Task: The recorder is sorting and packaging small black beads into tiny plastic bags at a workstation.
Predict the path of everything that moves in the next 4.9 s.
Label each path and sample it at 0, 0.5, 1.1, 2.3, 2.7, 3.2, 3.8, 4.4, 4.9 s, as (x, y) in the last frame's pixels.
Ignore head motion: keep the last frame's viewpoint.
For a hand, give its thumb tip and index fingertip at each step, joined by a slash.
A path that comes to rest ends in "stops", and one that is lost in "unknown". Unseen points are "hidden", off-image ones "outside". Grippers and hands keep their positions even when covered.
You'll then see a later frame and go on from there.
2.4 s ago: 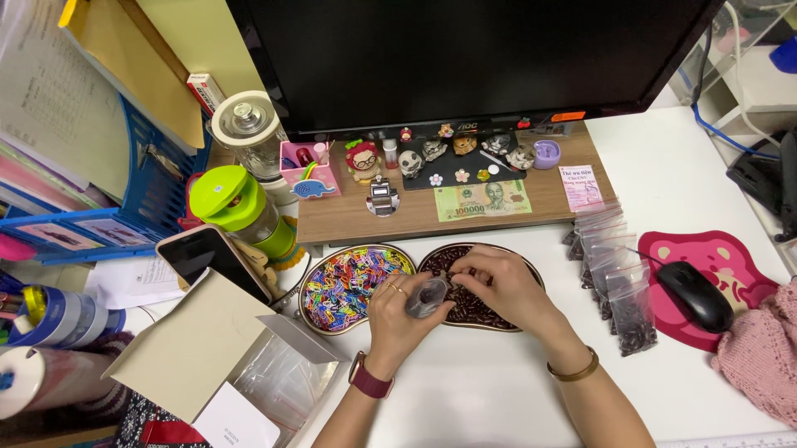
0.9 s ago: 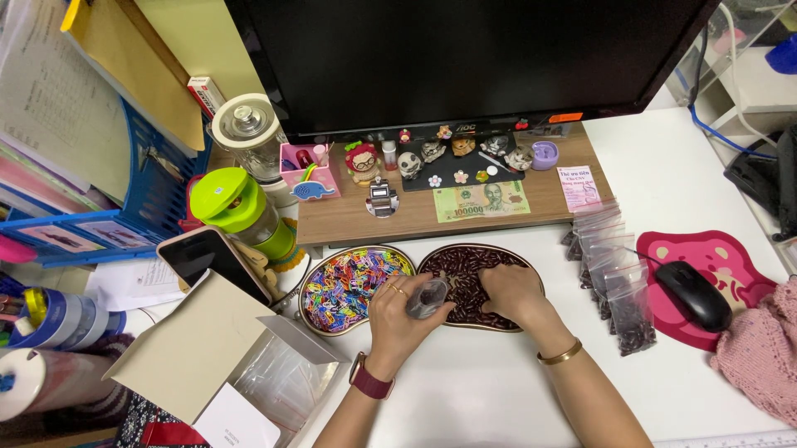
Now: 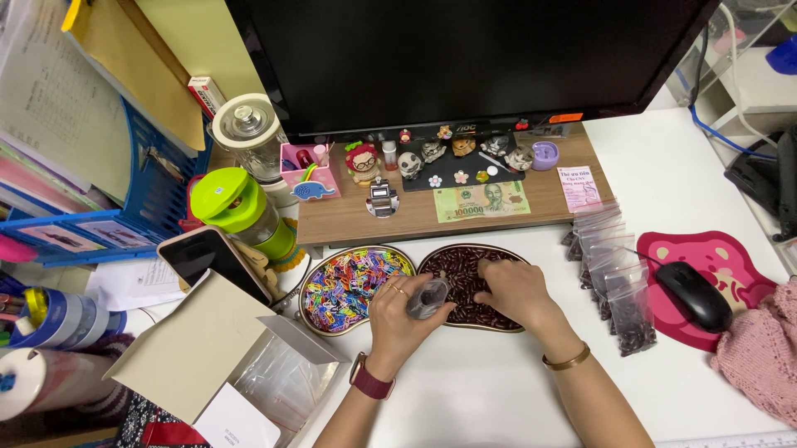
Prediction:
right hand: (484, 295)/(486, 280) (475, 285)/(478, 283) (440, 291)/(434, 281) (448, 279)/(444, 276) (459, 292)/(457, 282) (458, 281)/(453, 278) (450, 295)/(445, 286) (437, 290)/(433, 281) (446, 308)/(454, 306)

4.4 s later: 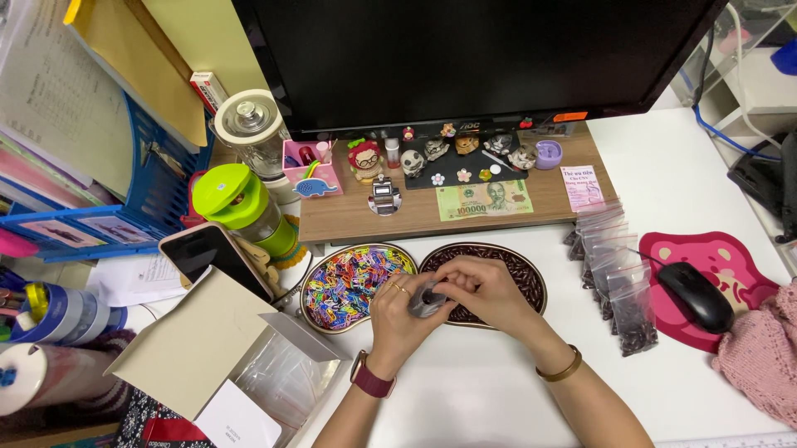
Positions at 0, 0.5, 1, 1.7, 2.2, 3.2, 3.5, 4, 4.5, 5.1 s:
small clear zip bag: (426, 299) (430, 297) (491, 310) (672, 348) (664, 333) (640, 313) (649, 322) stops
small clear zip bag: hidden hidden hidden hidden hidden hidden (267, 369) (428, 345) (443, 275) (447, 259)
left hand: (448, 302)/(434, 276) (459, 315)/(433, 272) (470, 331)/(468, 313) (462, 325)/(460, 309) (449, 338)/(447, 326) (293, 385)/(298, 373) (260, 373)/(250, 340) (435, 335)/(431, 299) (439, 263)/(431, 252) (457, 268)/(449, 273)
right hand: (439, 288)/(435, 280) (448, 307)/(456, 305) (505, 305)/(507, 304) (679, 320)/(671, 315) (668, 321)/(681, 291) (601, 318)/(663, 296) (661, 322)/(667, 315) (439, 366)/(437, 333) (456, 272)/(449, 275) (452, 279)/(455, 278)

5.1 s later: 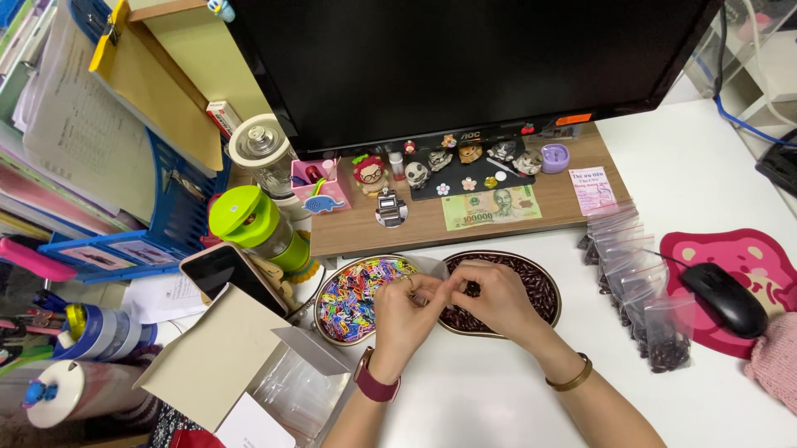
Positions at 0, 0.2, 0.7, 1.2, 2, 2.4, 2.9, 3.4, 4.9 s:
small clear zip bag: (442, 276) (448, 266) (442, 278) (438, 289) (443, 292) (448, 302) (446, 297) (420, 295) (430, 304)
left hand: (451, 286)/(445, 291) (442, 285)/(445, 287) (467, 316)/(441, 253) (458, 319)/(444, 254) (441, 308)/(426, 248) (430, 293)/(421, 252) (461, 322)/(450, 261) (440, 311)/(420, 281) (455, 315)/(430, 286)
right hand: (449, 297)/(450, 296) (447, 295)/(452, 296) (453, 283)/(458, 286) (453, 283)/(455, 288) (468, 282)/(464, 275) (481, 280)/(458, 290) (450, 299)/(443, 300) (483, 286)/(478, 277) (476, 284)/(474, 284)

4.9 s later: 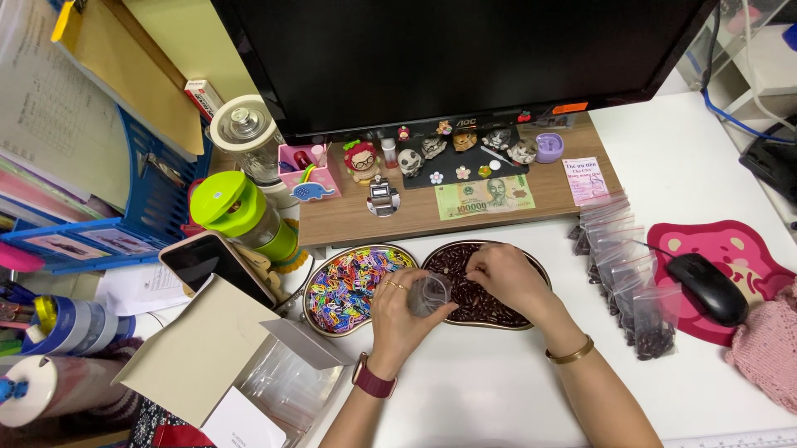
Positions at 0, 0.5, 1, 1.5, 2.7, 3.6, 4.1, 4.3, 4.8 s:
right hand: (473, 275)/(471, 275) (442, 286)/(434, 273) (467, 294)/(464, 276) (466, 276)/(463, 276) (467, 272)/(463, 274) (471, 277)/(473, 275) (477, 278)/(474, 271) (474, 276)/(472, 272) (468, 277)/(467, 275)

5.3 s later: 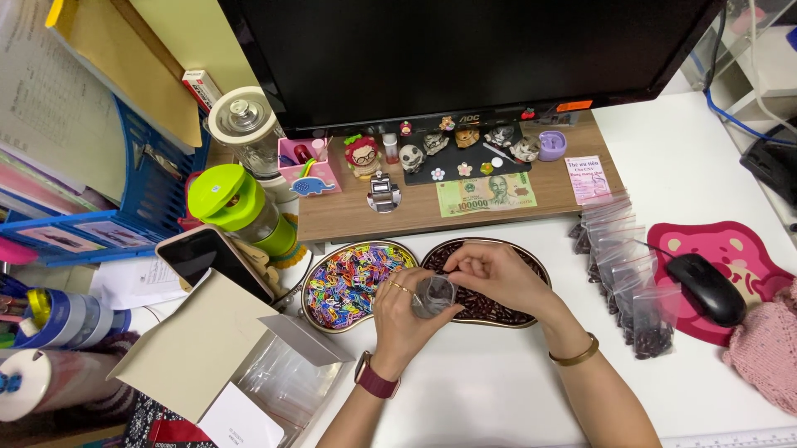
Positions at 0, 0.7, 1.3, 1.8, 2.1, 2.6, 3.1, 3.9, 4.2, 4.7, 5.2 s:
small clear zip bag: (433, 295) (433, 297) (434, 297) (431, 297) (432, 297) (433, 304) (421, 291) (432, 306) (441, 304) (448, 294) (403, 324)
left hand: (459, 306)/(434, 277) (457, 306)/(433, 278) (457, 307)/(432, 276) (455, 307)/(430, 276) (455, 308)/(431, 278) (434, 306)/(419, 275) (443, 303)/(420, 278) (457, 316)/(437, 289) (453, 307)/(436, 289) (445, 302)/(446, 295) (441, 302)/(444, 298)
right hand: (456, 280)/(451, 273) (471, 271)/(471, 269) (472, 277)/(473, 267) (477, 279)/(481, 278) (467, 280)/(469, 278) (468, 286)/(470, 269) (471, 285)/(475, 280) (449, 298)/(446, 288) (471, 280)/(469, 268) (472, 291)/(471, 276) (466, 287)/(464, 277)

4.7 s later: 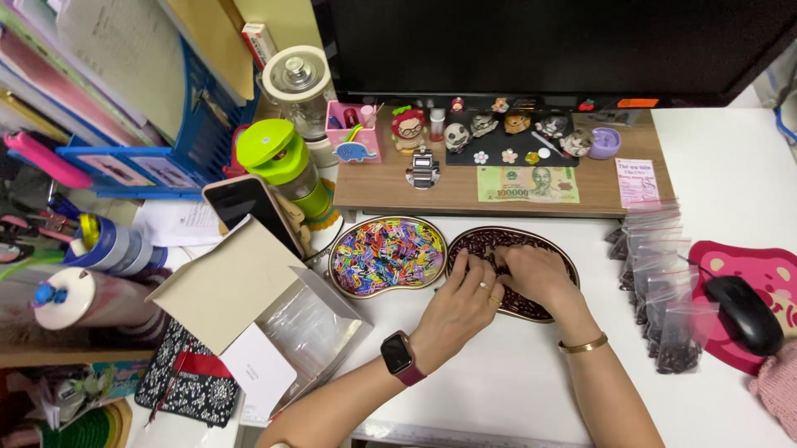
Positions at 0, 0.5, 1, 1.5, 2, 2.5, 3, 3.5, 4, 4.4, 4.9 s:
small clear zip bag: (488, 276) (436, 300) (464, 285) (460, 289) (468, 284) (477, 288) (486, 289) (487, 287) (489, 287) (485, 286) (470, 288)
left hand: (484, 284)/(486, 278) (478, 284)/(482, 281) (483, 303)/(462, 268) (483, 303)/(458, 271) (465, 290)/(461, 273) (484, 296)/(471, 268) (484, 298)/(473, 272) (477, 301)/(474, 270) (481, 297)/(475, 269) (483, 299)/(475, 266) (490, 303)/(472, 268)
right hand: (505, 279)/(506, 264) (501, 274)/(499, 265) (493, 274)/(489, 258) (474, 291)/(473, 272) (416, 377)/(399, 322) (410, 372)/(379, 340) (412, 397)/(389, 332) (515, 273)/(522, 256) (514, 280)/(513, 269) (516, 279)/(517, 271) (495, 283)/(486, 275)

